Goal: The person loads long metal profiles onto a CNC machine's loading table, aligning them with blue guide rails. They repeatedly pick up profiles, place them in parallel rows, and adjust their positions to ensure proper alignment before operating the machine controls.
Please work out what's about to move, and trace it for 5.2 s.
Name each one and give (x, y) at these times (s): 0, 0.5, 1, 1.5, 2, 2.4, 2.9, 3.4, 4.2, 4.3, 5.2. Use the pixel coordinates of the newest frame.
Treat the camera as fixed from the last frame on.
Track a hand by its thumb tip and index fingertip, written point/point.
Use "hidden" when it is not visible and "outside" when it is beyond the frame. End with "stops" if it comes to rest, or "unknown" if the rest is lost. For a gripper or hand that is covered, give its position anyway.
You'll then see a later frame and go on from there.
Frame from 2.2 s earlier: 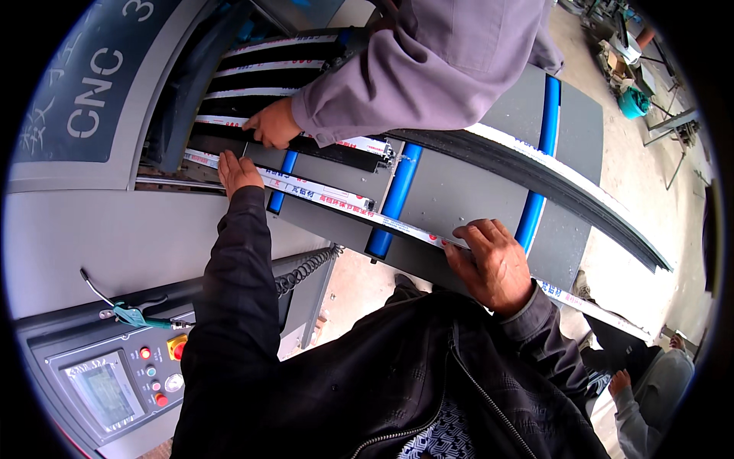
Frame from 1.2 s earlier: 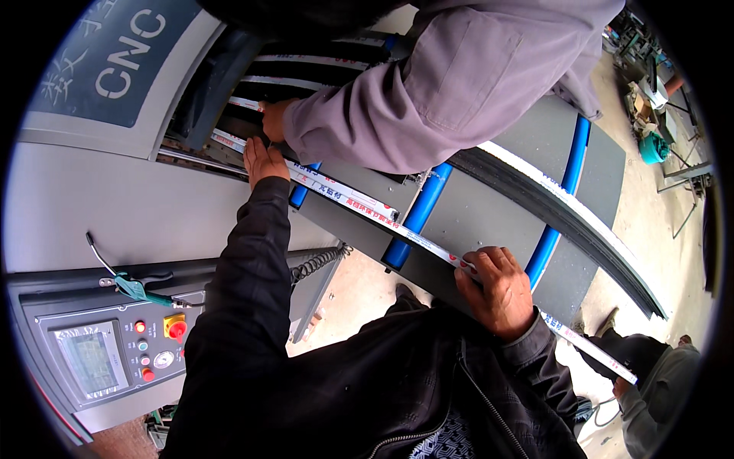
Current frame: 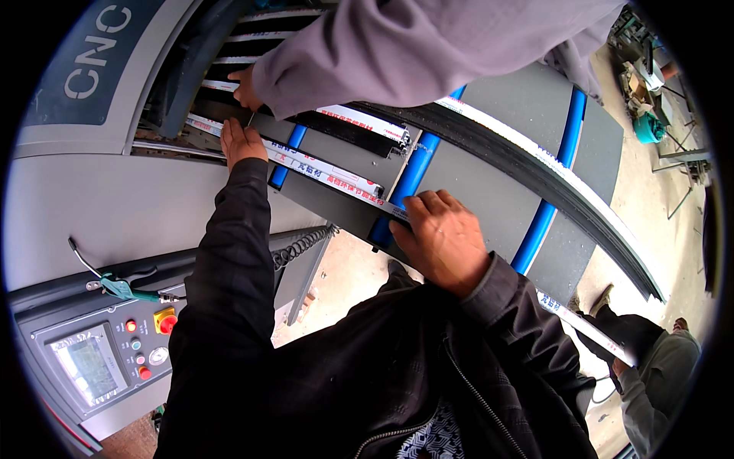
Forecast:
long metal profile with white printed film: (388, 209) (385, 204) (389, 207) (394, 210) (391, 207) (390, 205) (365, 175) (367, 169) (416, 201) stops
short metal profile with white printed film: (281, 150) (285, 150) (286, 149) (286, 149) (286, 149) (286, 149) (282, 141) (283, 136) (276, 133) (274, 130) (281, 124)
right hand: (403, 228)/(416, 211) (374, 212)/(392, 198) (389, 186)/(413, 183) (406, 149)/(423, 147) (402, 144)/(426, 140) (355, 142)/(373, 124) (328, 181)/(336, 158) (330, 176)/(336, 154) (332, 171)/(333, 147) (336, 167)/(336, 144) (334, 163)/(340, 135)

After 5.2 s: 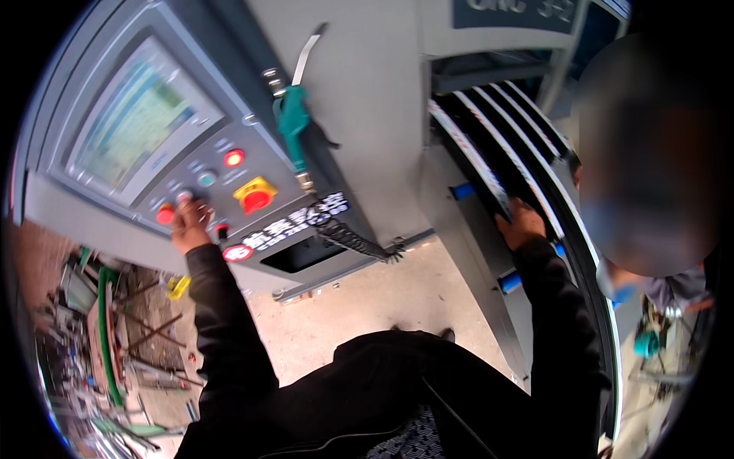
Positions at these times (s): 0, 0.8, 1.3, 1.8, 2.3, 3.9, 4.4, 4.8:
short metal profile with white printed film: (482, 161) (495, 180) stops
left hand: (182, 201)/(188, 198) (173, 186)/(176, 190) (192, 196)/(194, 196) (239, 227)/(246, 222) (314, 317)/(308, 311) (188, 193)/(204, 191) (183, 197)/(196, 195) (211, 198)/(222, 195)
right hand: (498, 216)/(512, 203) (492, 213)/(509, 194) (444, 324)/(446, 310) (508, 278)/(508, 266) (529, 358)/(535, 344) (470, 328)/(466, 322) (465, 333)/(463, 326) (479, 338)/(474, 333)

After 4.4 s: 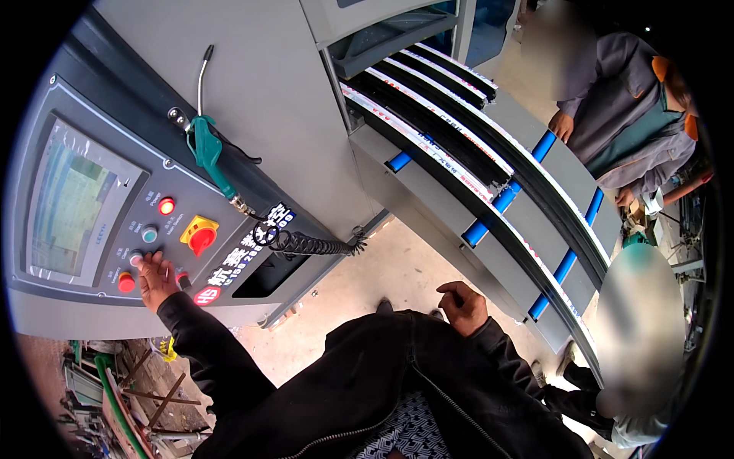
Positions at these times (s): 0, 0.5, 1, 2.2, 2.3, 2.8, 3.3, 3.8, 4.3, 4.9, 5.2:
left hand: (137, 261)/(147, 255) (160, 254)/(170, 246) (148, 246)/(156, 241) (145, 238)/(151, 230) (142, 238)/(149, 231) (136, 236)/(143, 227) (135, 221)/(145, 216) (184, 214)/(186, 206) (428, 343)/(423, 334) (543, 380)/(541, 375) (559, 384)/(560, 377)
right hand: (446, 297)/(441, 292) (462, 297)/(456, 294) (460, 306)/(458, 304) (463, 344)/(462, 346) (461, 341)/(460, 342) (455, 358)/(451, 360) (463, 351)/(461, 353) (484, 368)/(480, 371) (523, 396)/(521, 391) (528, 425)/(532, 412) (510, 394)/(512, 386)

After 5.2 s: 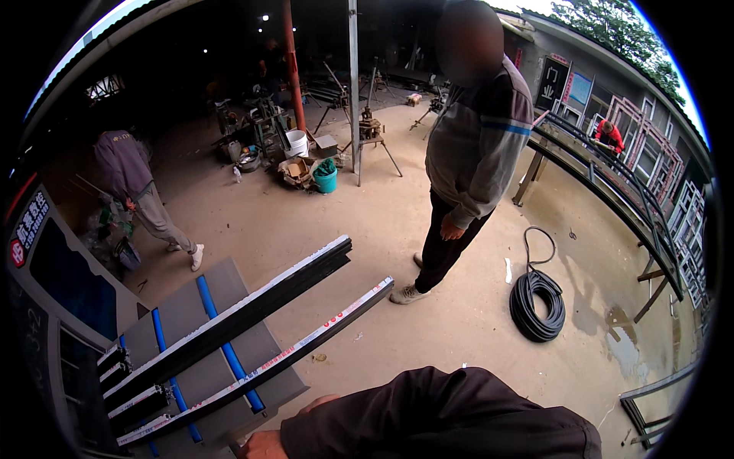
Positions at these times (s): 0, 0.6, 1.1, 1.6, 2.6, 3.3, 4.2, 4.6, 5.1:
left hand: (332, 389)/(333, 379) (285, 424)/(285, 408) (287, 444)/(287, 431) (321, 430)/(319, 419) (352, 439)/(351, 440) outside outside stops
right hand: outside outside outside (291, 454)/(282, 455) (406, 383)/(405, 383) (407, 395)/(403, 395) (408, 379)/(403, 381) (386, 317)/(377, 304) (388, 307)/(378, 296)

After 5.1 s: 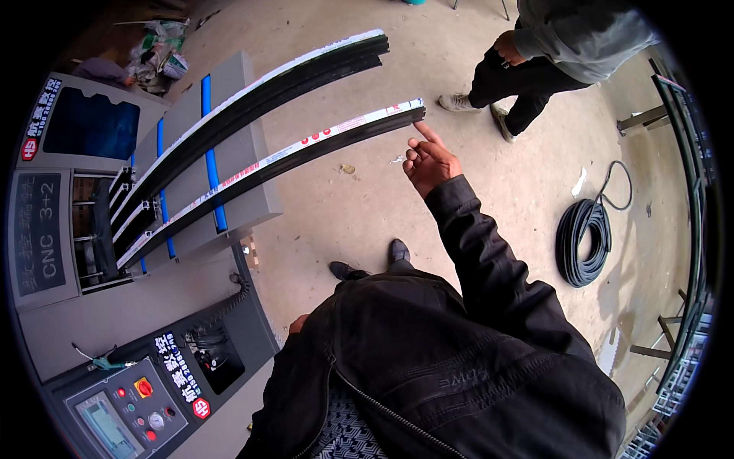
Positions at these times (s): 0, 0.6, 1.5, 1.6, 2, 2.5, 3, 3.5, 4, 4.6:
left hand: (314, 319)/(312, 314) (328, 306)/(328, 307) (312, 299)/(314, 300) (307, 301)/(311, 302) (307, 305)/(310, 306) (301, 300)/(304, 303) (329, 311)/(334, 314) (338, 307)/(340, 314) (324, 292)/(326, 299) (334, 282)/(338, 287)
right hand: (422, 144)/(417, 124) (452, 268)/(453, 267) (418, 250)/(421, 255) (415, 257)/(419, 260) (387, 257)/(389, 255) (396, 261)/(397, 258) (416, 224)/(411, 225) (454, 266)/(456, 267) (454, 277)/(454, 277) (428, 244)/(431, 243)

